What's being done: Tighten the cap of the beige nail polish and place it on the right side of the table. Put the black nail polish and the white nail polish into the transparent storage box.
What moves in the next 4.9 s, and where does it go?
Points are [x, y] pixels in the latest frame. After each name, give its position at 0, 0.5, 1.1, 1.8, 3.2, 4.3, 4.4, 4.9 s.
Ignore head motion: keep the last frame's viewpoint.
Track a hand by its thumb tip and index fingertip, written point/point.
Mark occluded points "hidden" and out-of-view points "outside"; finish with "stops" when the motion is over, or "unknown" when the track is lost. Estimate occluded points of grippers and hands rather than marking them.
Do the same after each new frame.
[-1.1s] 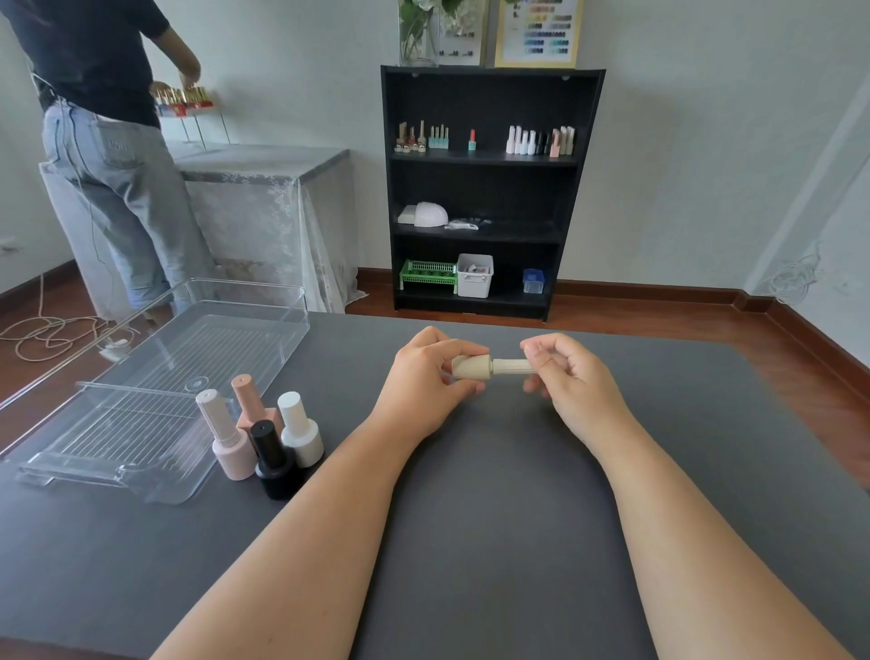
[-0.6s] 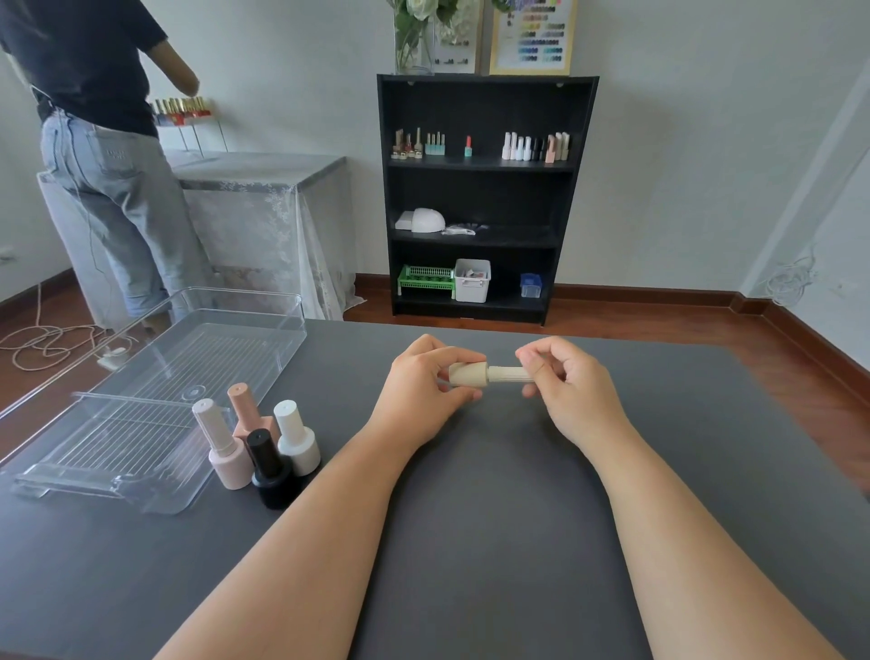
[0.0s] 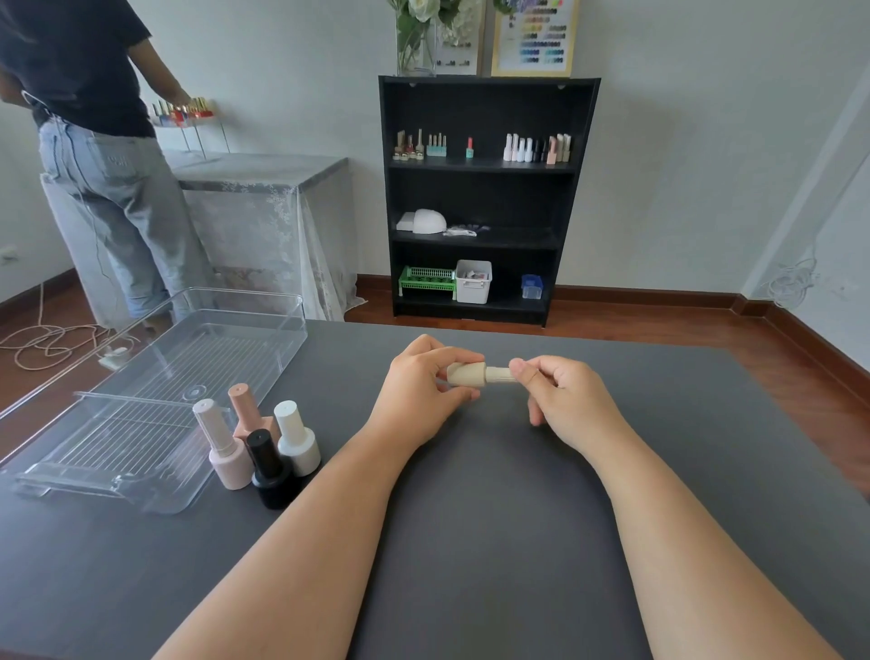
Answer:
beige nail polish bottle: [483, 374] [485, 373] [496, 366] [498, 381] [382, 459] stops
black nail polish bottle: [270, 471] [270, 471] [270, 471] [270, 471] [270, 471] [168, 305] [177, 306] [191, 308]
white nail polish bottle: [295, 440] [295, 440] [295, 440] [295, 440] [295, 440] [216, 298] [215, 303] [207, 306]
left hand: [478, 390]/[485, 354] [479, 390]/[484, 354] [500, 389]/[493, 358] [500, 404]/[493, 372] [276, 461]/[252, 457] [183, 276]/[172, 279] [186, 280]/[179, 283] [192, 286]/[200, 276]
right hand: [516, 356]/[511, 385] [504, 373]/[497, 363] [529, 331]/[511, 336] [535, 345]/[508, 357] [275, 421]/[265, 388] [223, 274]/[219, 274] [223, 281]/[220, 281] [219, 288]/[213, 284]

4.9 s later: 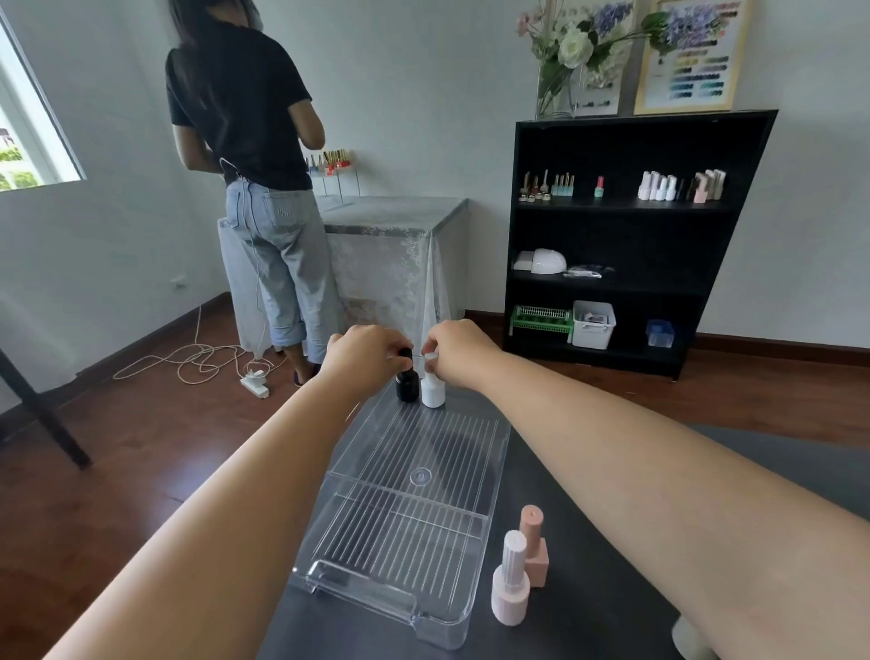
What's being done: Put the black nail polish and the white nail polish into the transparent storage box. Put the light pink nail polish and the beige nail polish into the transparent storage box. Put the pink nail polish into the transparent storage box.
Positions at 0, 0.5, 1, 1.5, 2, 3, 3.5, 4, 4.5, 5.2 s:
beige nail polish bottle: [693, 637] [693, 637] [693, 637] [698, 620] [564, 411] [472, 387] stops
light pink nail polish bottle: [511, 581] [511, 581] [511, 581] [526, 618] [498, 430] [449, 385] stops
square pink nail polish bottle: [533, 548] [533, 548] [533, 548] [533, 548] [533, 548] [533, 548] [533, 548] [529, 554] [534, 440] [496, 391]
left hand: [406, 355]/[410, 344] [406, 356]/[413, 322] [535, 554]/[515, 512] [537, 605]/[537, 575] [494, 401]/[504, 371] [441, 356]/[455, 349] [451, 382]/[456, 357] [450, 526]/[444, 487] [440, 532]/[444, 488] [442, 537]/[448, 487]
right hand: [435, 361]/[425, 355] [440, 368]/[433, 330] [665, 482]/[641, 439] [708, 614]/[701, 590] [577, 389]/[556, 353] [473, 363]/[466, 351] [493, 375]/[486, 326] [530, 551]/[519, 509] [555, 405]/[551, 386] [498, 366]/[490, 358]

